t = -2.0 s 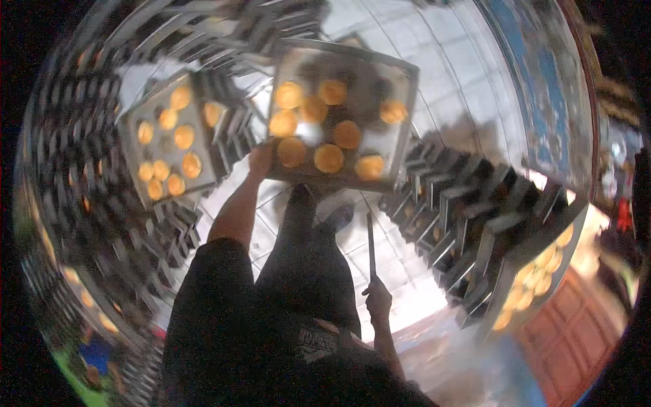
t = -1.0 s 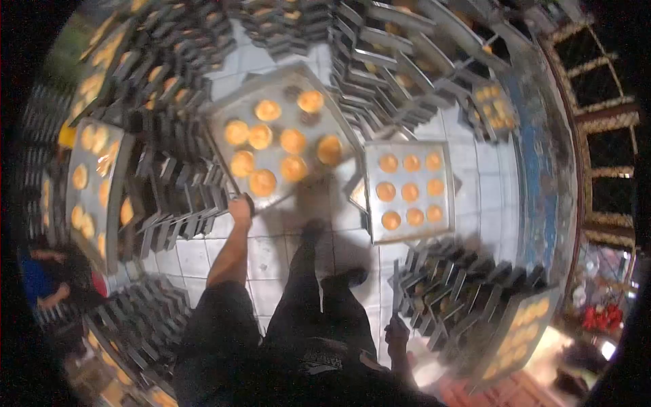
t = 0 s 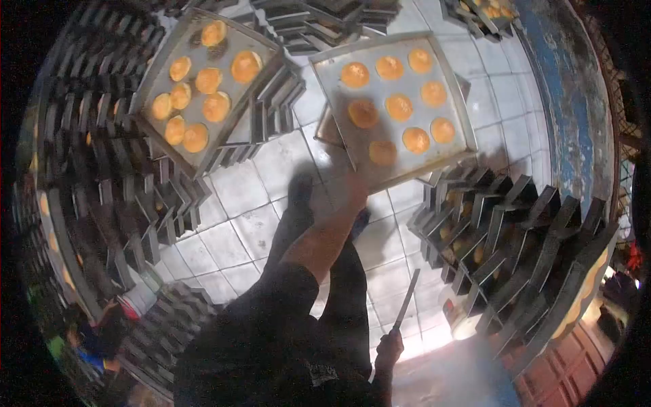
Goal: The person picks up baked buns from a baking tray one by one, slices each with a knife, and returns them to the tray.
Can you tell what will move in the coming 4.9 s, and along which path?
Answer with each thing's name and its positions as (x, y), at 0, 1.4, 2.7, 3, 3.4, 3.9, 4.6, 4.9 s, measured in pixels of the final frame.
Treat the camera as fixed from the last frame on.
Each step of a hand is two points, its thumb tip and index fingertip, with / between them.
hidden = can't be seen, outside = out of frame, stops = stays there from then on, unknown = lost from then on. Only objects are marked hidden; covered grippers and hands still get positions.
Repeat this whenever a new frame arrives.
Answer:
long knife with black handle: (406, 303) (296, 221) (39, 113) hidden hidden hidden hidden hidden
metal baking tray with nine buns in rows: (397, 107) (173, 85) stops
round golden bun: (442, 130) (180, 111) (78, 95) (60, 93) (56, 77) (72, 70) (64, 95) (71, 89)
round golden bun: (416, 139) (160, 123) hidden hidden hidden hidden (161, 126) (161, 126)
round golden bun: (382, 153) (141, 134) stops
round golden bun: (363, 113) (151, 93) (142, 97) stops
round golden bun: (354, 74) (158, 59) (149, 61) stops
round golden bun: (399, 107) (164, 87) hidden hidden hidden (164, 89) stops
round golden bun: (433, 94) (189, 68) (202, 69) stops
round golden bun: (390, 68) (169, 48) hidden hidden hidden hidden hidden hidden
left hand: (368, 173)/(364, 169) (132, 138)/(131, 139) (58, 111)/(64, 87) unknown
right hand: (395, 331)/(389, 330) (296, 264)/(294, 271) (46, 175)/(58, 144) unknown

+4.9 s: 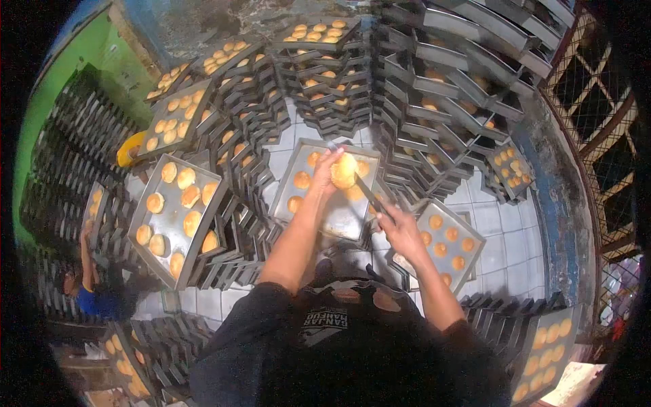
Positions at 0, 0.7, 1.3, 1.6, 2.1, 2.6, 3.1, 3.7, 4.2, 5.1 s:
long knife with black handle: (368, 193) (368, 201) (359, 218) (385, 270) (378, 239) (335, 173) (348, 181) (356, 173) (356, 196) (348, 221)
round golden bun: (344, 171) (357, 186) (344, 201) (353, 222) stops
round golden bun: (319, 210) (319, 210) (319, 210) (319, 210) (322, 214) (308, 159) (319, 155) (338, 162) (329, 166) (330, 192)
left hand: (343, 150)/(347, 148) (347, 161)/(359, 166) (331, 176)/(346, 182) (338, 203)/(332, 196) (328, 214)/(324, 213) (290, 151)/(302, 148) (300, 140)/(313, 141) (329, 143)/(336, 146) (317, 147)/(326, 149) (312, 171)/(327, 174)
right hand: (380, 216)/(379, 200) (378, 227)/(377, 211) (370, 237)/(369, 226) (400, 294)/(399, 291) (384, 260)/(385, 256) (356, 205)/(356, 192) (368, 219)/(370, 201) (369, 200)/(368, 184) (370, 222)/(369, 206) (358, 237)/(357, 225)

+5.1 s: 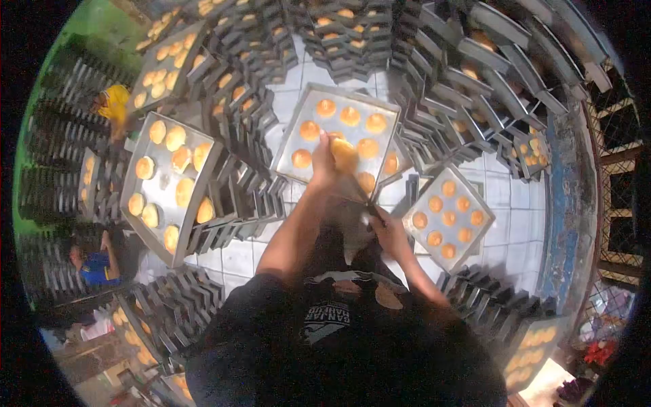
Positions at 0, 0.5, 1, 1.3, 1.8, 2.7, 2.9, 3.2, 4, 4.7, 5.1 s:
long knife with black handle: (364, 198) (380, 242) (352, 165) (346, 142) (381, 148) (386, 183) (373, 204) (355, 187) (359, 219) (345, 139) (365, 152)
round golden bun: (343, 156) (332, 169) stops
round golden bun: (302, 159) (302, 163) (316, 145) (312, 115) (356, 128) (363, 152) (336, 149) (330, 149) (298, 165) (290, 166) (290, 166)
round golden bun: (310, 130) (310, 130) (310, 130) (310, 130) (310, 130) (310, 130) (310, 130) (310, 130) (310, 130) (320, 122) (325, 107)
left hand: (324, 133)/(341, 138) (300, 159)/(297, 158) (313, 145)/(320, 144) (288, 104)/(308, 98) (335, 104)/(354, 108) (354, 128)/(365, 130) (330, 126)/(342, 126) (319, 129)/(329, 128) (301, 141)/(298, 139) (310, 116)/(318, 114) (299, 91)/(318, 88)
right hand: (373, 219)/(373, 204) (392, 268)/(390, 262) (367, 202)/(371, 193) (365, 185)/(368, 167) (392, 197)/(395, 176) (395, 213)/(398, 190) (390, 239)/(391, 216) (370, 215)/(370, 196) (371, 239)/(370, 234) (361, 183)/(362, 173) (379, 196)/(382, 178)

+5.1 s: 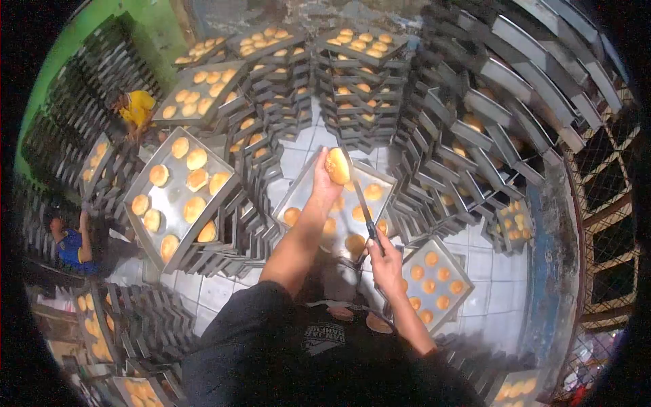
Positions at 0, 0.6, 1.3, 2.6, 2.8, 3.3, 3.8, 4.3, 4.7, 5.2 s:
long knife with black handle: (364, 206) (393, 207) (364, 217) (328, 241) (346, 256) (347, 224) (364, 190) (394, 202) (387, 200) (354, 206)
round golden bun: (338, 166) (379, 199) (347, 193) (305, 205) (305, 203) stops
round golden bun: (330, 171) (330, 171) (330, 171) (330, 171) (330, 171) (336, 176) (339, 156) (375, 179) (372, 189) (339, 185)
left hand: (320, 148)/(335, 150) (376, 179)/(380, 180) (346, 173)/(351, 170) (301, 189)/(307, 194) (315, 168)/(314, 169) (337, 171)/(336, 174) (323, 139)/(338, 141) (365, 156)/(375, 163) (370, 167)/(372, 167) (335, 165)/(339, 160)
right hand: (371, 241)/(375, 229) (399, 240)/(402, 222) (376, 248)/(374, 234) (340, 259)/(340, 255) (352, 274)/(353, 272) (356, 253)/(356, 249) (372, 227)/(376, 217) (399, 232)/(403, 217) (396, 230)/(394, 218) (365, 232)/(366, 219)

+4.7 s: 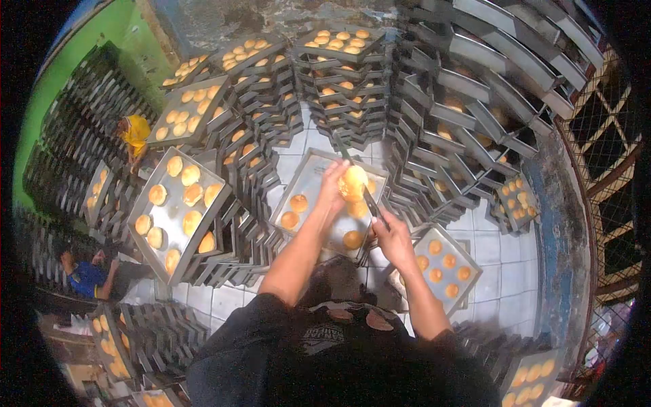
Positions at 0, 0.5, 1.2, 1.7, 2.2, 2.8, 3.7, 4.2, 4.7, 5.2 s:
long knife with black handle: (366, 191) (337, 201) (327, 228) (347, 234) (352, 189) (374, 191) (364, 189) (354, 207) (344, 225) (362, 267)
round golden bun: (353, 183) (323, 183) (310, 180) (306, 185) stops
round golden bun: (329, 202) (329, 202) (329, 202) (330, 202) (329, 174) (356, 168) (354, 189) (342, 189) (328, 193) (321, 200)
left hand: (346, 162)/(350, 161) (315, 164)/(319, 159) (305, 168)/(306, 168) (335, 200)/(329, 199) (313, 161)/(327, 160) (342, 150)/(353, 151) (355, 167)/(359, 164) (340, 171)/(342, 164) (326, 173)/(329, 176) (347, 200)/(340, 194)
right hand: (378, 221)/(375, 208) (350, 225)/(351, 212) (339, 254)/(340, 251) (353, 260)/(355, 259) (360, 231)/(366, 220) (380, 230)/(383, 215) (368, 214)/(367, 201) (362, 236)/(363, 224) (350, 244)/(352, 235) (367, 294)/(368, 287)

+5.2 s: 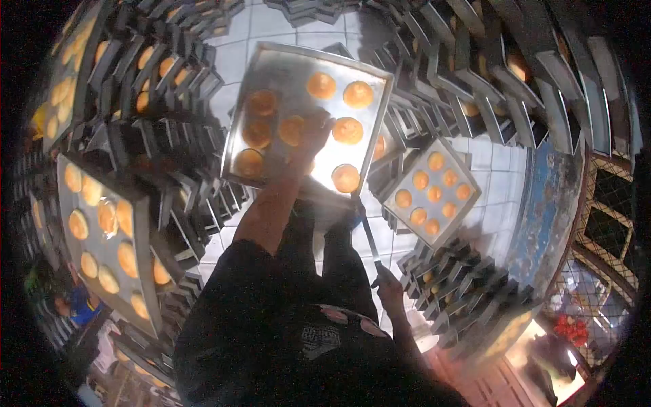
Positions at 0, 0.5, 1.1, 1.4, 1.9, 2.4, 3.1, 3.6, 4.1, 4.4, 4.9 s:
long knife with black handle: (368, 234) (389, 214) (457, 281) (492, 285) (456, 295) (412, 270) (354, 149) (378, 244) (395, 187) (421, 193) (451, 283)
round golden bun: (347, 130) (355, 138) (396, 147) (446, 205) (404, 193) (367, 186) (363, 165) (325, 130) stops
round golden bun: (321, 85) (321, 85) (321, 85) (321, 85) (321, 85) (321, 85) (321, 85) (321, 85) (353, 116) (355, 108) (396, 154)
left hand: (332, 123)/(320, 112) (368, 146)/(360, 128) (343, 114)/(403, 97) (457, 194)/(470, 182) (425, 188)/(425, 159) (376, 172)/(388, 161) (356, 154)/(363, 145) (320, 85)/(310, 76) (353, 112)/(349, 98) (324, 82)/(360, 88) (363, 130)/(411, 139)
right hand: (380, 276)/(380, 263) (396, 261)/(396, 246) (446, 322)/(457, 291) (467, 320)/(477, 290) (447, 330)/(448, 302) (422, 307)/(422, 284) (372, 223)/(370, 204) (386, 276)/(380, 272) (400, 242)/(396, 223) (429, 271)/(432, 241) (444, 322)/(452, 296)

